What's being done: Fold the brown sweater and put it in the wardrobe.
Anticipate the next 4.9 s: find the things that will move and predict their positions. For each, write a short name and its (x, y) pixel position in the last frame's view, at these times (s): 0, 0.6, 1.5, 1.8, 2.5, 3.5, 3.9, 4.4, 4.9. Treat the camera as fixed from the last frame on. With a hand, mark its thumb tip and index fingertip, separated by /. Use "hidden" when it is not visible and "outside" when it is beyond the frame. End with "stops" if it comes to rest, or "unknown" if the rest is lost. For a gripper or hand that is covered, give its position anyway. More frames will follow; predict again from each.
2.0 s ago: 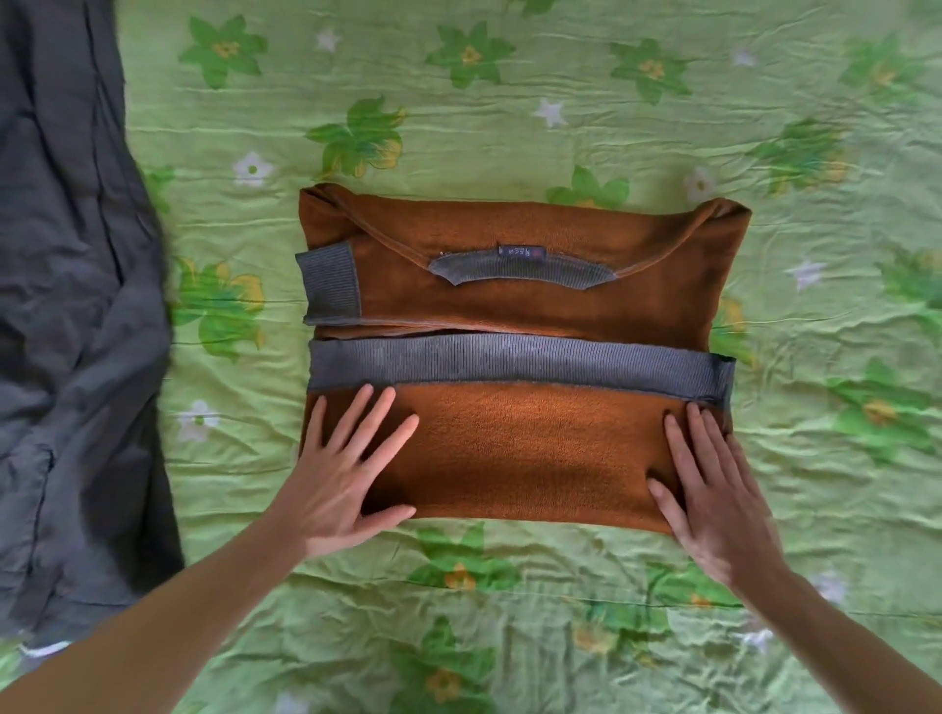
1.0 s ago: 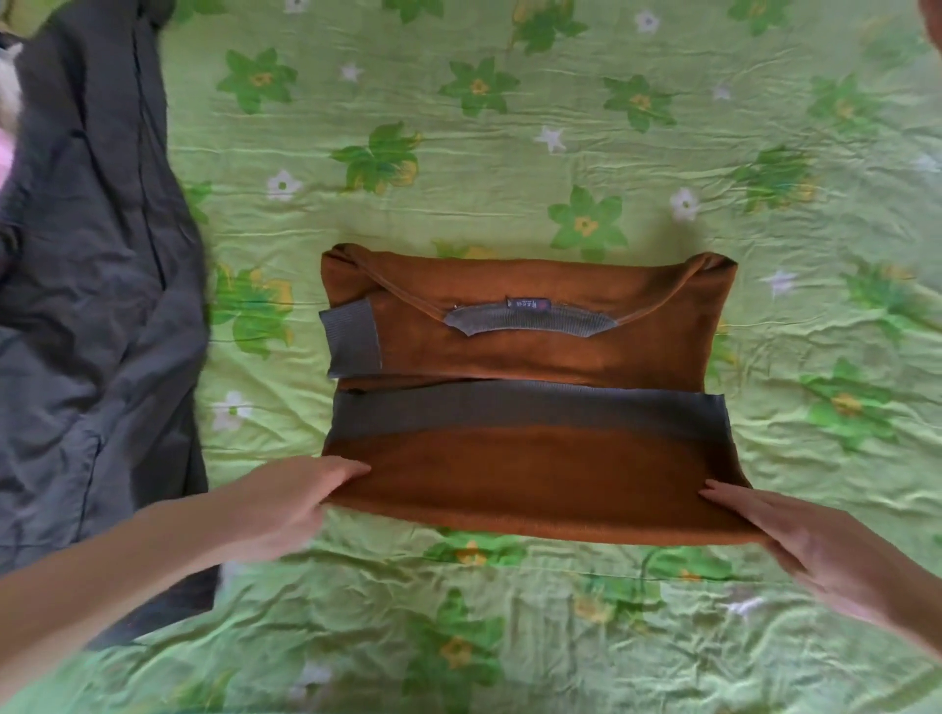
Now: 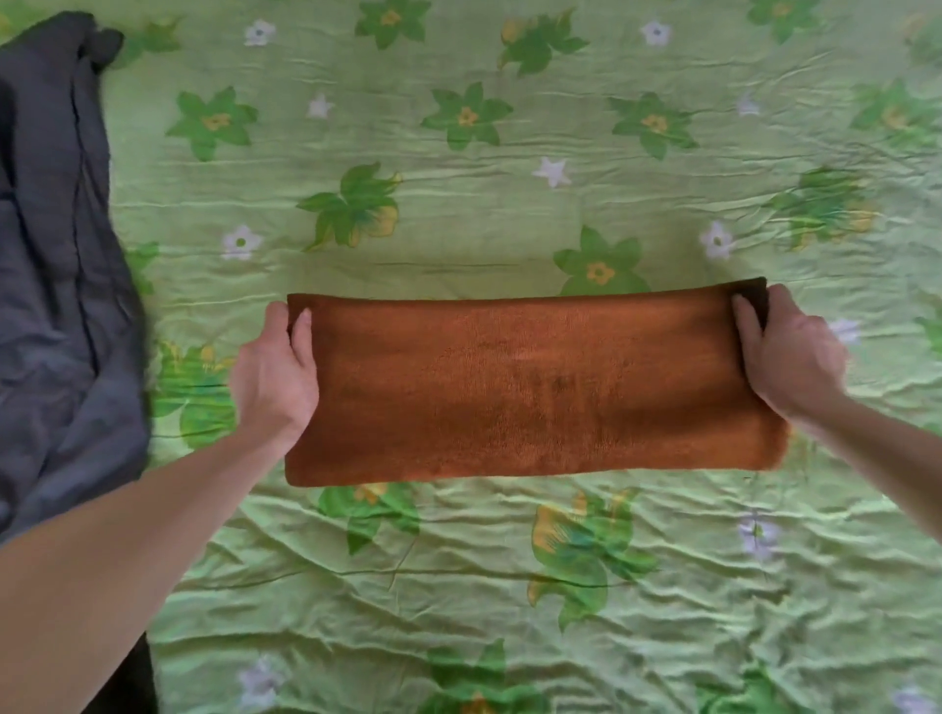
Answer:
brown sweater: (530, 386) (530, 386) (511, 385) (518, 389) (499, 379) (390, 381) (396, 387) (402, 391) (381, 528)
left hand: (297, 311)/(287, 326) (421, 376)/(388, 321) (588, 388)/(559, 321) (586, 389)/(558, 324) (587, 317)/(558, 284) (357, 356)/(328, 303) (365, 359)/(333, 312) (351, 367)/(338, 391) (127, 424)/(246, 414)
right hand: (743, 296)/(766, 323) (639, 375)/(659, 316) (671, 366)/(700, 316) (727, 366)/(787, 333) (647, 341)/(689, 281) (404, 375)/(430, 319) (419, 365)/(429, 315) (448, 360)/(476, 362) (657, 483)/(635, 419)

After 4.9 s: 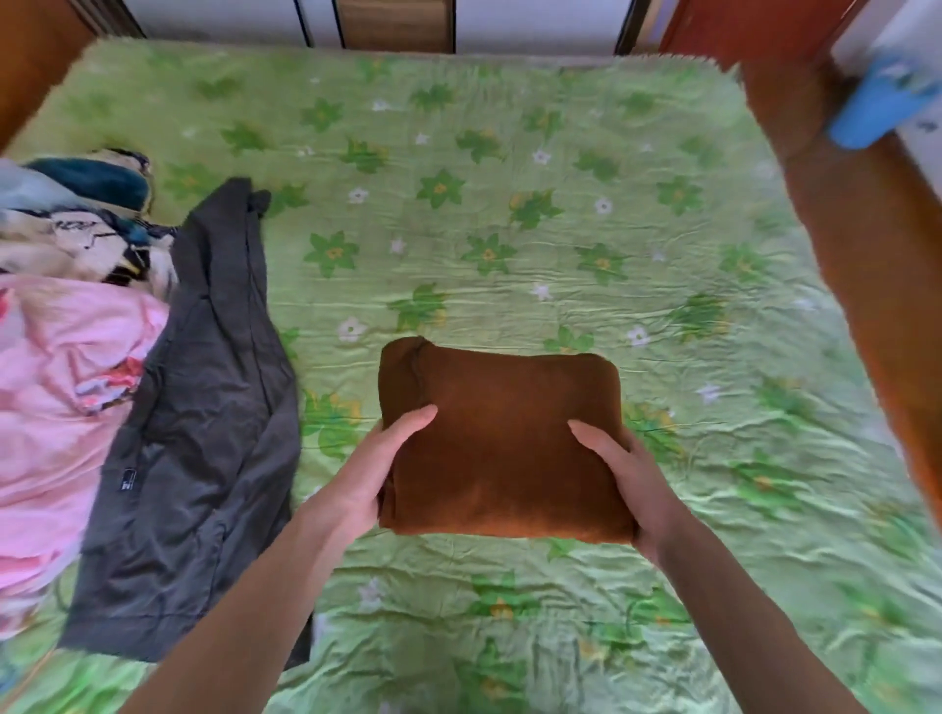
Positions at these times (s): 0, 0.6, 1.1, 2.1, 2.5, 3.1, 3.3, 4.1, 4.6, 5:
brown sweater: (503, 443) outside hidden hidden outside outside outside outside outside outside
left hand: (448, 411)/(450, 415) outside unknown
right hand: (572, 424)/(572, 417) outside unknown

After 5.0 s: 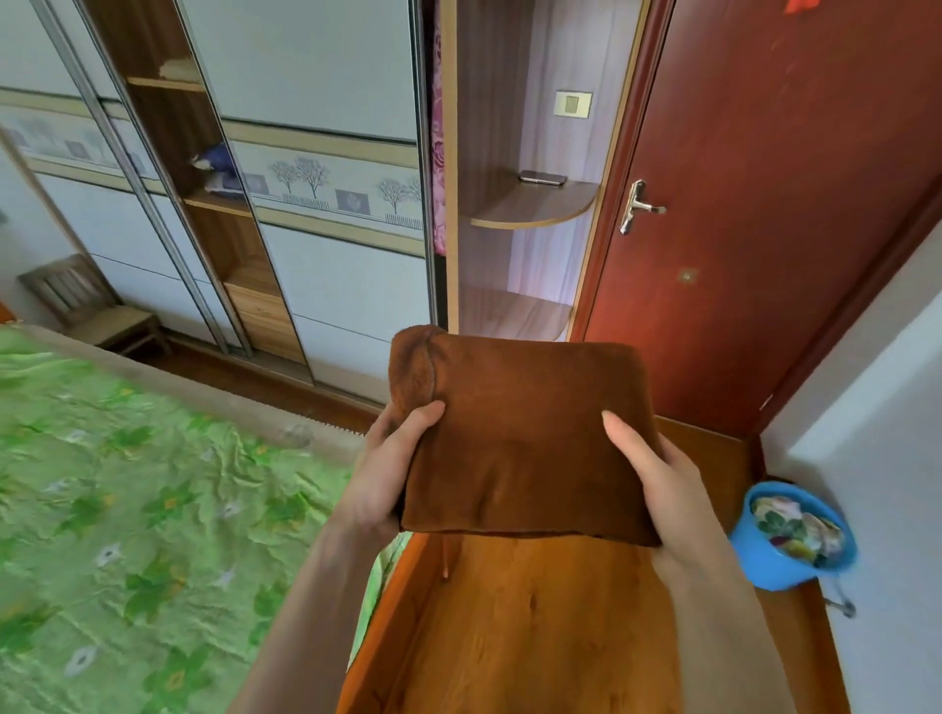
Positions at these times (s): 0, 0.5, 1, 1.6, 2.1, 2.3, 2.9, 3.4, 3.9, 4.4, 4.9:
brown sweater: (524, 437) (494, 340) (440, 245) (364, 219) (316, 213) (289, 207) (198, 181) (157, 167) (132, 142) (121, 97) (150, 51)
left hand: (444, 401)/(437, 388) (439, 299)/(433, 299) (395, 210)/(385, 217) (328, 200)/(323, 208) (288, 196)/(278, 208) (258, 191)/(248, 205) (156, 165)/(149, 173) (112, 148)/(106, 156) (85, 122)/(84, 136) (67, 71)/(73, 82) (95, 25)/(110, 33)
right hand: (608, 413)/(612, 414) (545, 294)/(555, 320) (473, 196)/(481, 223) (387, 180)/(386, 195) (334, 173)/(328, 186) (306, 164)/(303, 178) (214, 143)/(216, 158) (171, 128)/(179, 148) (143, 100)/(156, 114) (130, 66)/(139, 75) (145, 22)/(156, 33)

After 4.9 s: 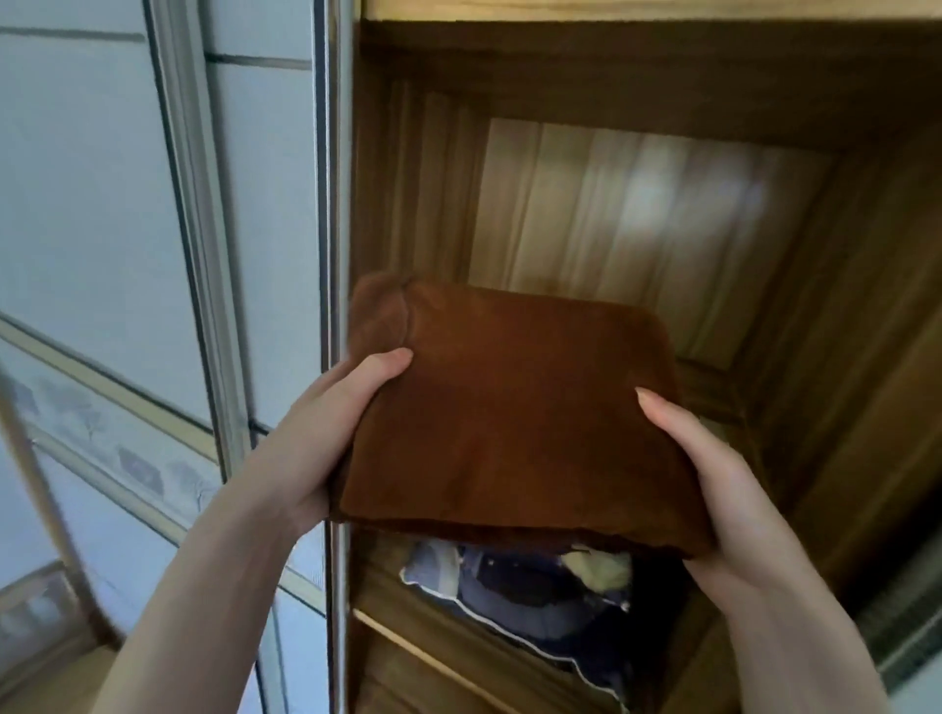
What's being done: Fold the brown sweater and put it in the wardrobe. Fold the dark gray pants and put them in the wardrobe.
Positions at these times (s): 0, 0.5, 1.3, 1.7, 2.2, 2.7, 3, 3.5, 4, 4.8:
brown sweater: (520, 414) (598, 374) (594, 389) (603, 402) (615, 394) (615, 394) hidden hidden hidden hidden
left hand: (412, 363)/(429, 368) (514, 310)/(493, 318) (561, 317)/(557, 296) (566, 347)/(566, 331) (577, 412)/(591, 384) outside outside unknown
right hand: (633, 396)/(603, 396) (689, 350)/(704, 360) (630, 354)/(664, 335) (638, 375)/(671, 360) (653, 487)/(716, 440) outside unknown

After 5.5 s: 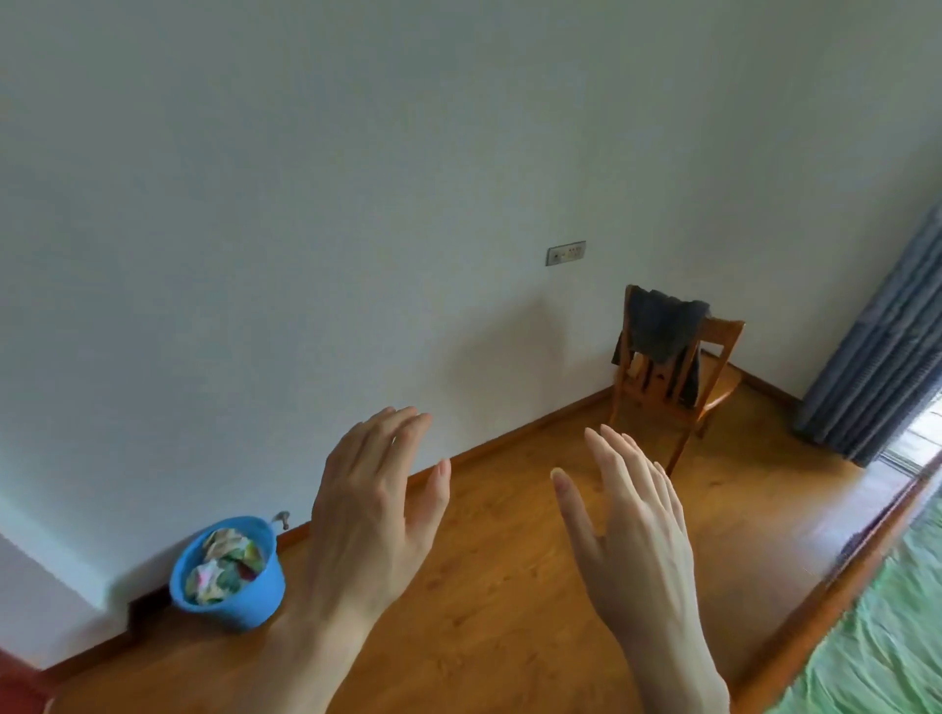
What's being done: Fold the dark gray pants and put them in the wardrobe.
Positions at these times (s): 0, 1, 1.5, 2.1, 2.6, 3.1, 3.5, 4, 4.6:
left hand: (443, 462)/(425, 420) (607, 281)/(611, 273) (722, 272)/(726, 267) (847, 245)/(847, 241) (933, 229)/(933, 226) outside outside outside outside
right hand: (555, 475)/(587, 432) (651, 294)/(689, 291) (766, 290)/(806, 287) (889, 257)/(924, 258) outside outside outside outside outside

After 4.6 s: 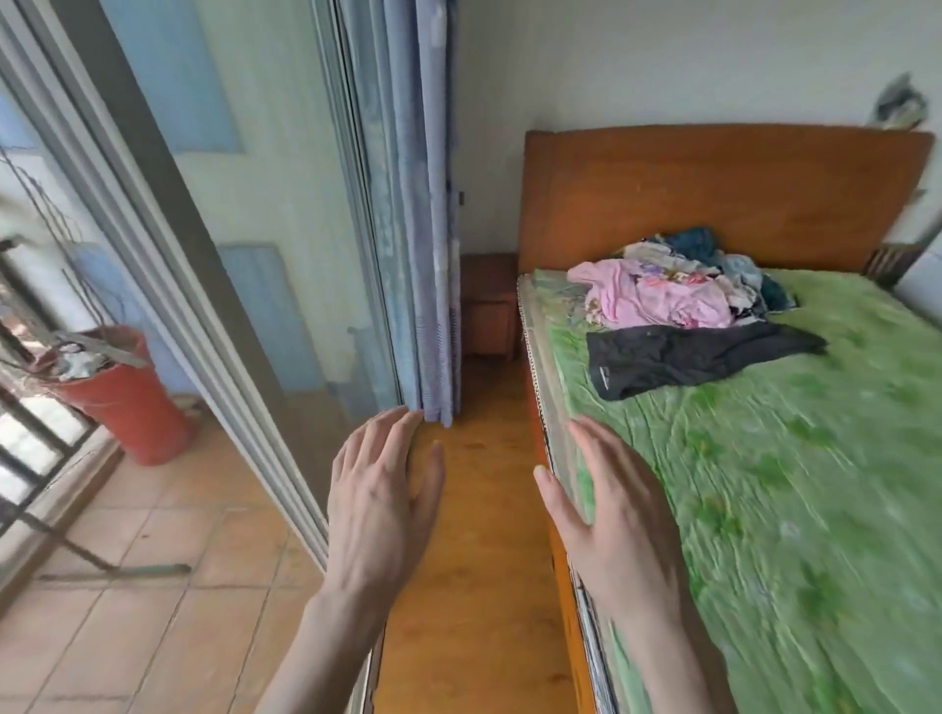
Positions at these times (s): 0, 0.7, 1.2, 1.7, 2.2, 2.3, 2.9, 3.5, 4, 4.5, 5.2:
dark gray pants: (692, 355) (692, 355) (692, 355) (692, 355) (692, 355) (692, 355) (692, 355) (665, 319) (665, 277) (758, 265) (905, 209)
left hand: (433, 448)/(416, 417) (530, 282)/(523, 267) (556, 246)/(557, 237) (577, 233)/(585, 226) (605, 266)/(612, 263) (605, 277)/(613, 276) (584, 356)/(609, 350) (600, 319)/(609, 325) (639, 262)/(646, 259) (746, 200)/(734, 198) (876, 49)/(882, 48)
right hand: (545, 467)/(572, 418) (621, 289)/(647, 282) (612, 268)/(639, 263) (602, 247)/(627, 252) (620, 288)/(640, 297) (620, 299)/(638, 308) (587, 377)/(625, 376) (626, 373)/(642, 364) (689, 311)/(698, 303) (851, 246)/(854, 243) outside

